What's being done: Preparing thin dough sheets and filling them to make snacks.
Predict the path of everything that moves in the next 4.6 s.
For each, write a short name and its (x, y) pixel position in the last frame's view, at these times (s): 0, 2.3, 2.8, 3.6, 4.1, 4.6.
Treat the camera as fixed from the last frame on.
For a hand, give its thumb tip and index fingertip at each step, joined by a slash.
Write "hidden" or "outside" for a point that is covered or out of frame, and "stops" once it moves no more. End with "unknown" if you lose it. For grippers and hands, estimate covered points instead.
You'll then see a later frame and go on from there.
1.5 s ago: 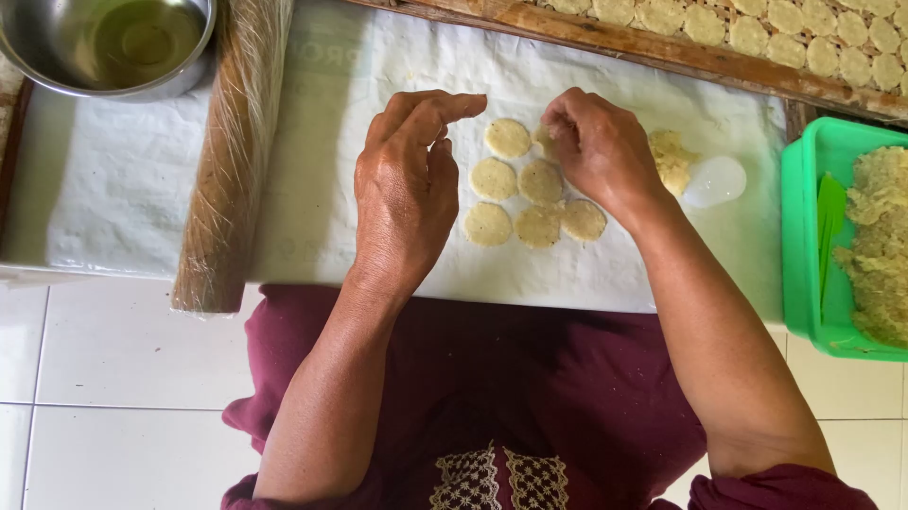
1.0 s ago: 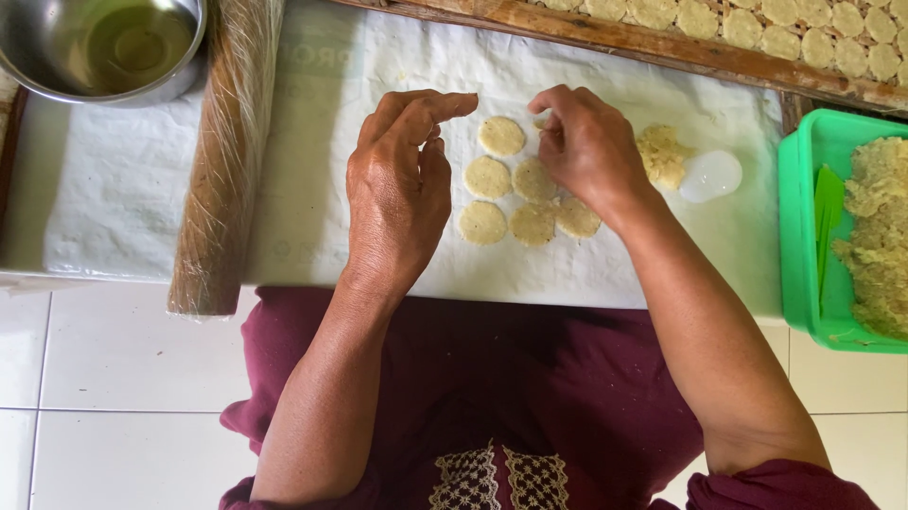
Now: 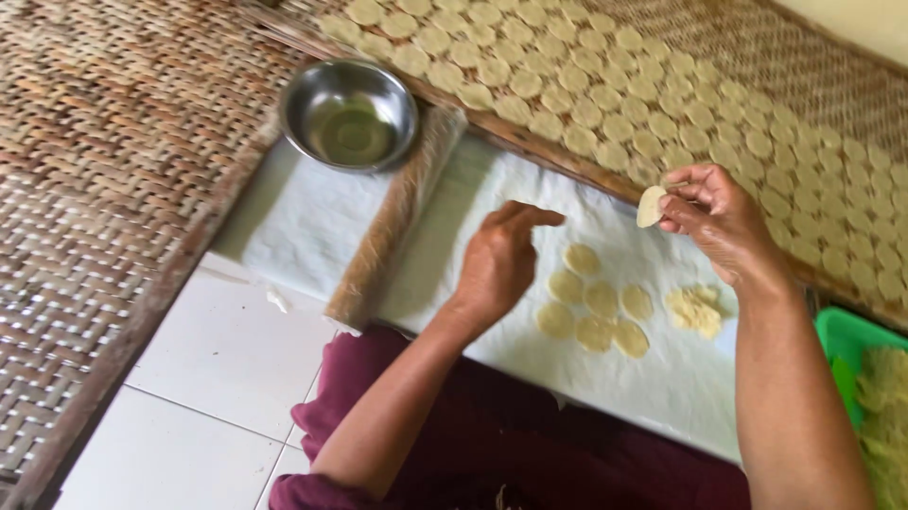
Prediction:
thin round dough disc: (651, 207) outside outside hidden hidden hidden
right hand: (663, 202)/(670, 180) outside outside (616, 105)/(582, 81) (686, 372)/(692, 359) (678, 300)/(682, 288)

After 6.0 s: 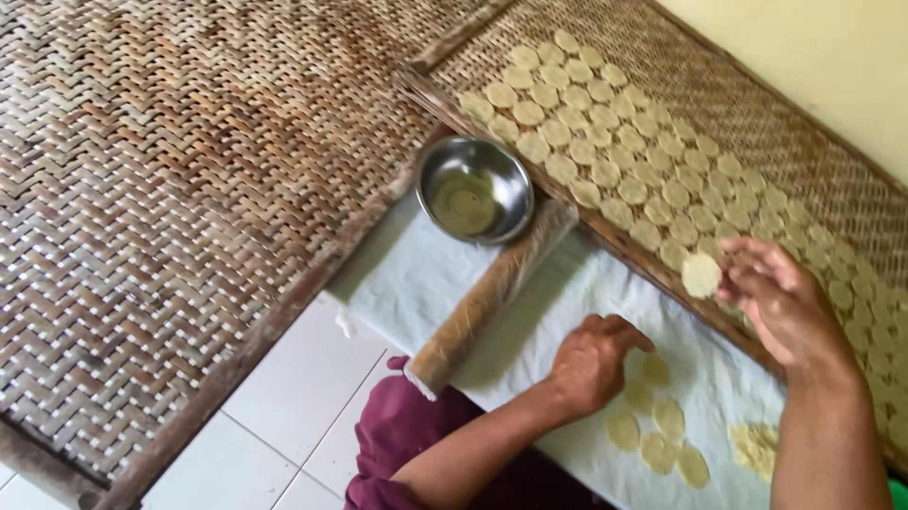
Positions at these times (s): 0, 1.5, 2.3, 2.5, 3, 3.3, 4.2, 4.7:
thin round dough disc: (701, 275) (456, 79) (459, 83) (465, 79) stops
thin round dough disc: (623, 431) (623, 431) (623, 431) (623, 431) (623, 431) (623, 431) (659, 413) (697, 360)
left hand: (608, 363)/(645, 350) (656, 360)/(663, 346) (657, 364)/(668, 341) (640, 376)/(672, 353) (605, 343)/(660, 323) (597, 338)/(659, 321) (600, 342)/(660, 320) (604, 357)/(651, 336)
right hand: (738, 271)/(727, 246) (486, 84)/(475, 62) (501, 94)/(468, 66) (535, 81)/(509, 54) (799, 406)/(809, 385) (738, 486)/(752, 475) (669, 421)/(676, 388) (736, 361)/(726, 328)

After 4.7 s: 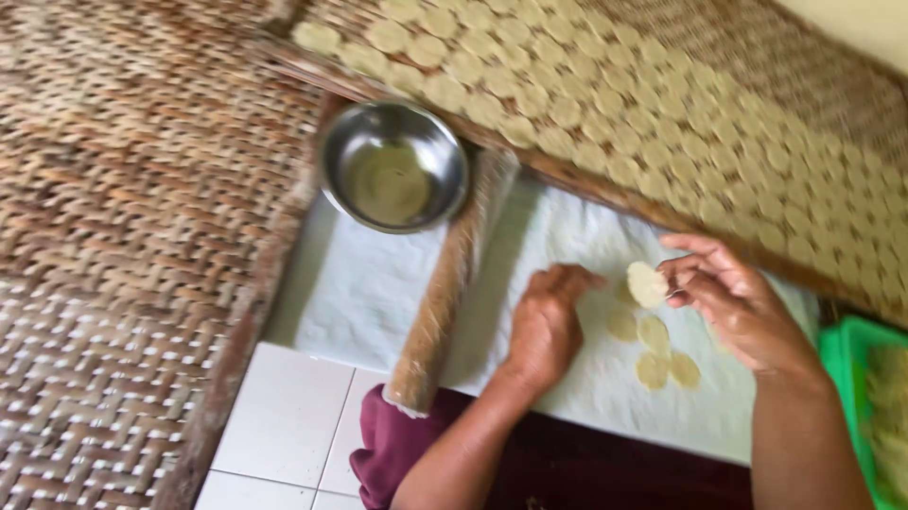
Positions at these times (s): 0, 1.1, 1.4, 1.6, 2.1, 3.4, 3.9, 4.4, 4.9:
thin round dough disc: (647, 283) (327, 22) (331, 31) (331, 34) (334, 34) hidden hidden hidden hidden
left hand: (560, 316)/(599, 282) (600, 317)/(601, 308) (605, 315)/(606, 298) (602, 313)/(605, 297) (599, 315)/(605, 298) (542, 315)/(586, 292) (539, 316)/(585, 291) stops
right hand: (683, 275)/(666, 243) (348, 17)/outside (358, 29)/outside (360, 30)/(345, 1) (377, 35)/(333, 20) (670, 389)/(685, 367) (634, 353)/(647, 328) (628, 324)/(624, 287) (626, 324)/(637, 286)

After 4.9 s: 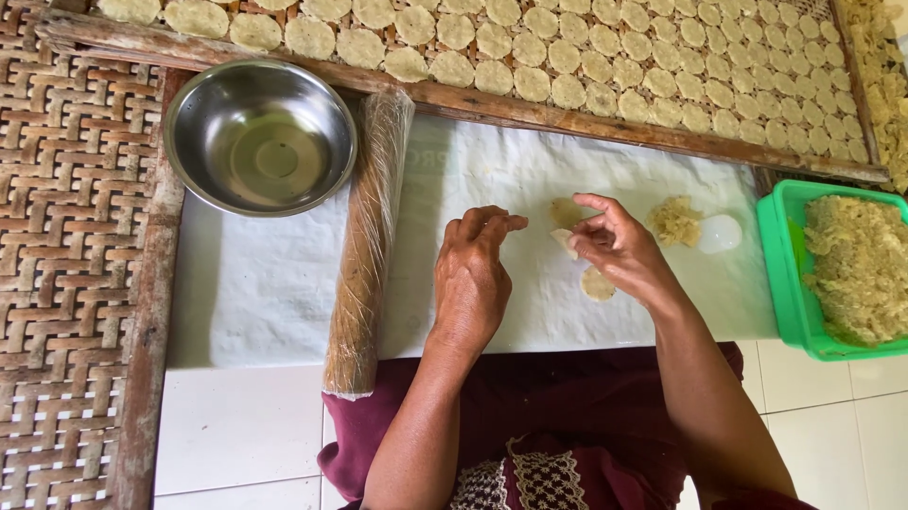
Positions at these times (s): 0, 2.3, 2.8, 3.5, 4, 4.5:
thin round dough disc: (566, 242) outside outside outside stops
right hand: (572, 242)/(575, 203) outside outside outside (698, 210)/(704, 178) (646, 283)/(659, 257)

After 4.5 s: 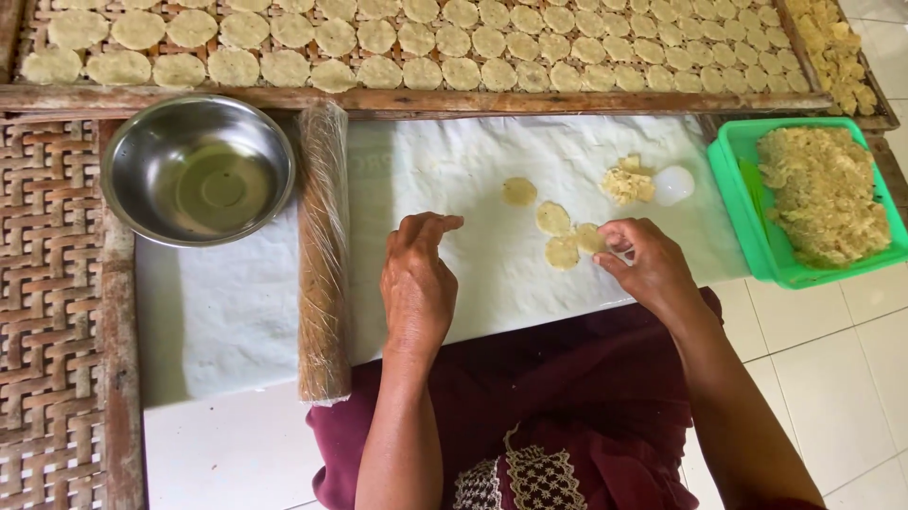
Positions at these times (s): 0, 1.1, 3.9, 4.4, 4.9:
thin round dough disc: (519, 190) (521, 186) outside outside outside
right hand: (598, 257)/(605, 229) (534, 182)/(526, 152) outside outside outside

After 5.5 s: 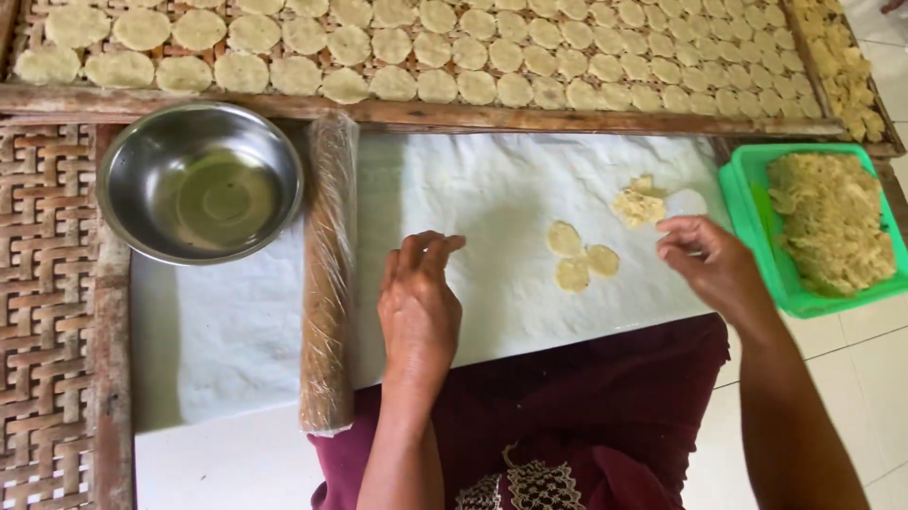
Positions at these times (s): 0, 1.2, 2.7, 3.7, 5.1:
small translucent plastic cup: (684, 207) (684, 207) (684, 207) (678, 217) (598, 260)
left hand: (430, 277)/(456, 241) (436, 280)/(463, 249) (454, 289)/(483, 256) (456, 283)/(483, 252) (463, 291)/(491, 254)
right hand: (662, 248)/(661, 226) (584, 277)/(576, 240) (579, 367)/(538, 323) (668, 231)/(671, 193) (595, 282)/(583, 242)

